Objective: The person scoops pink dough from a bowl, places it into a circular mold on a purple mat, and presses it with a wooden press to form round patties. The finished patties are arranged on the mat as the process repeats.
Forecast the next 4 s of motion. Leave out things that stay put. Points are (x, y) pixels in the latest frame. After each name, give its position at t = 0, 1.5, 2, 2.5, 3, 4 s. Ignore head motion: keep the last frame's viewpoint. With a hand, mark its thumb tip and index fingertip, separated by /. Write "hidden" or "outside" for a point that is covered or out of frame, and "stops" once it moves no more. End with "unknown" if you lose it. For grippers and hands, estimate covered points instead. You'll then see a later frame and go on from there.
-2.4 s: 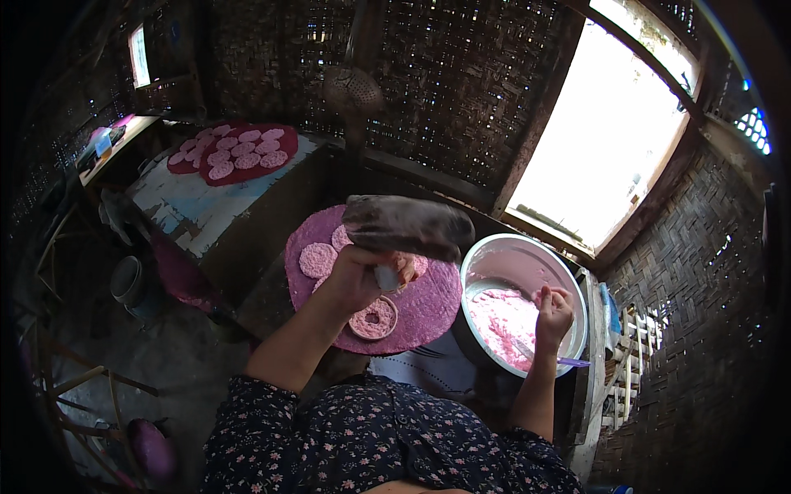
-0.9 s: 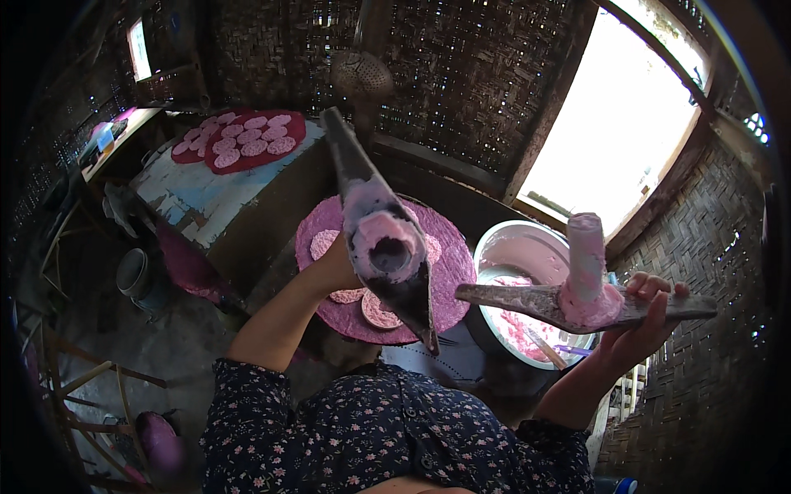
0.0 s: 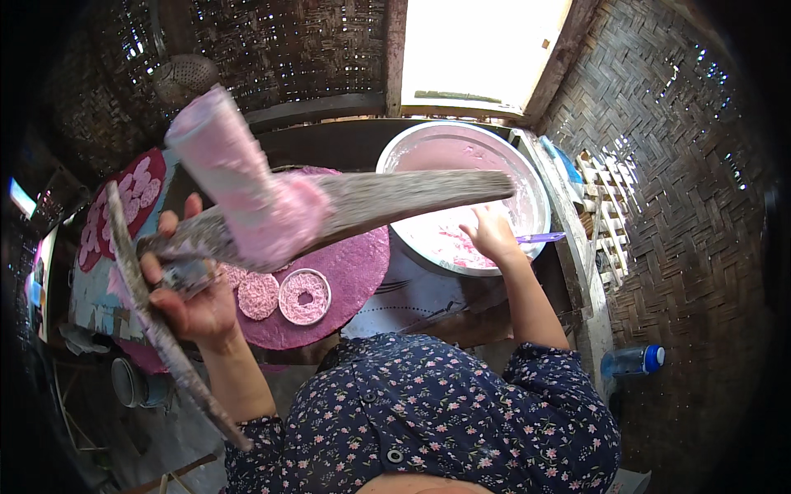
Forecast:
wooden press half with metal barrel: (151, 300) (397, 192) (418, 184) (381, 175) (404, 184) (391, 185)
wooden press half with plunger: (282, 216) (397, 252) (397, 247) stops
wooden spatula: hidden (518, 168) (541, 173) (509, 169) (500, 164) (492, 177)
lump of pink dough: hidden (475, 142) (437, 179) (391, 162) (414, 175) (395, 178)
left hand: (156, 310)/(156, 266) (404, 205)/(399, 168) (421, 205)/(415, 182) (386, 179)/(386, 168) (403, 198)/(392, 186) (390, 191)/(382, 182)
right hand: (458, 226)/(468, 211) (549, 200)/(532, 198) (501, 182)/(498, 166) (536, 180)/(547, 157) (476, 178)/(483, 166) (496, 184)/(495, 169)

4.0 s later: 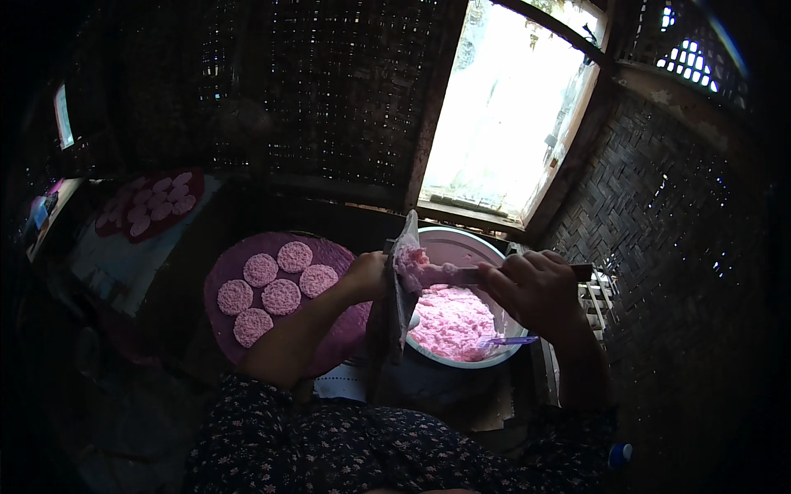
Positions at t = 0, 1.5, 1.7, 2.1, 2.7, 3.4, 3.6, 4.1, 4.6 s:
wooden press half with metal barrel: (403, 274) (374, 251) (414, 258) (396, 253) (411, 263) (327, 234) (281, 237) (278, 352) (291, 338)
wooden press half with plunger: (397, 326) (387, 315) (427, 321) (410, 311) (411, 321) (384, 311) (374, 312) (388, 304) (313, 339)
wooden spatula: (488, 274) (514, 251) (457, 265) (481, 264) (459, 273) (490, 289) (469, 306) hidden hidden
lump of pink dough: (414, 266) (378, 239) (422, 239) (402, 236) (419, 238) (329, 227) (280, 229) (282, 355) hidden
left hand: (401, 279)/(395, 270) (385, 261)/(384, 251) (412, 256)/(417, 244) (399, 253)/(400, 245) (404, 265)/(403, 258) (358, 263)/(357, 239) (324, 263)/(321, 246) (305, 368)/(286, 309) (303, 366)/(290, 340)
right hand: (490, 282)/(492, 270) (506, 267)/(506, 250) (470, 279)/(465, 273) (492, 294)/(500, 284) (465, 288)/(474, 280) (495, 315)/(505, 308) (470, 329)/(459, 300) (416, 323)/(364, 292) (328, 395)/(308, 326)

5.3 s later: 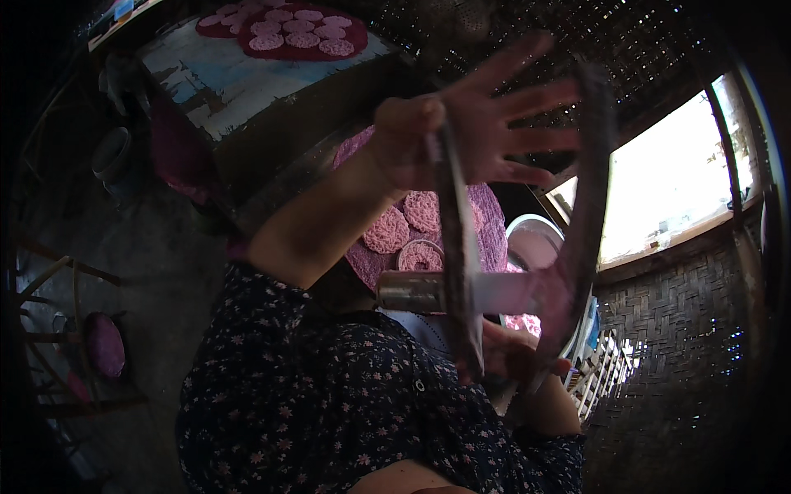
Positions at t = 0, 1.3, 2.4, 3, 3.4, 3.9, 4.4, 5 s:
wooden press half with metal barrel: (457, 282) (452, 258) (331, 202) (264, 211) (263, 211) (261, 205) (275, 204) (281, 201)
wooden press half with plunger: (569, 278) (503, 249) (273, 194) (187, 170) (189, 176) (185, 166) (200, 157) (210, 150)
white ring mold: (421, 261) (421, 261) (421, 261) (421, 261) (421, 261) (421, 261) (421, 261) (460, 261)
left hand: (440, 135)/(552, 57) (422, 112)/(449, 124) (347, 186)/(359, 184) (291, 236)/(279, 207) (287, 230)/(281, 212) (294, 230)/(278, 202) (308, 239)/(295, 206) (314, 234)/(299, 203)
right hand: (575, 365)/(473, 319) (539, 317)/(486, 300) (449, 292)/(446, 280) (423, 282)/(426, 268) (426, 272)/(430, 265) (551, 306)/(550, 308) (456, 282)/(462, 283) (481, 273)/(484, 278)

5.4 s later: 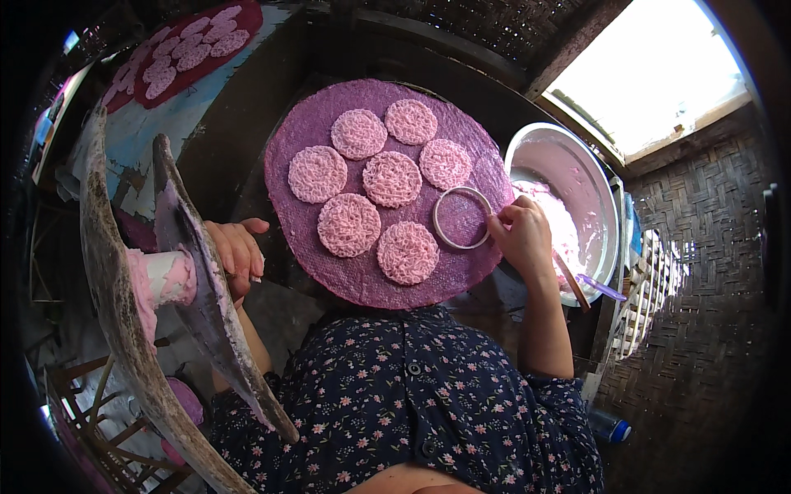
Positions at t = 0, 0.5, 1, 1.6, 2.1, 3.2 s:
wooden press half with metal barrel: (203, 274) (225, 267) (477, 188) (507, 210) (480, 186) (497, 212)
wooden press half with plunger: (119, 284) (139, 275) (578, 187) (562, 191) (523, 172) (524, 199)
left hand: (248, 294)/(225, 264) (266, 271)/(247, 253) (456, 167)/(489, 94) (436, 45)/(497, 48) (398, 31)/(447, 38) (431, 50)/(469, 67)
right hand: (494, 220)/(500, 221) (488, 227)/(500, 226) (612, 273)/(488, 250) (610, 232)/(535, 259) (570, 214)/(520, 228) (556, 259)/(538, 261)

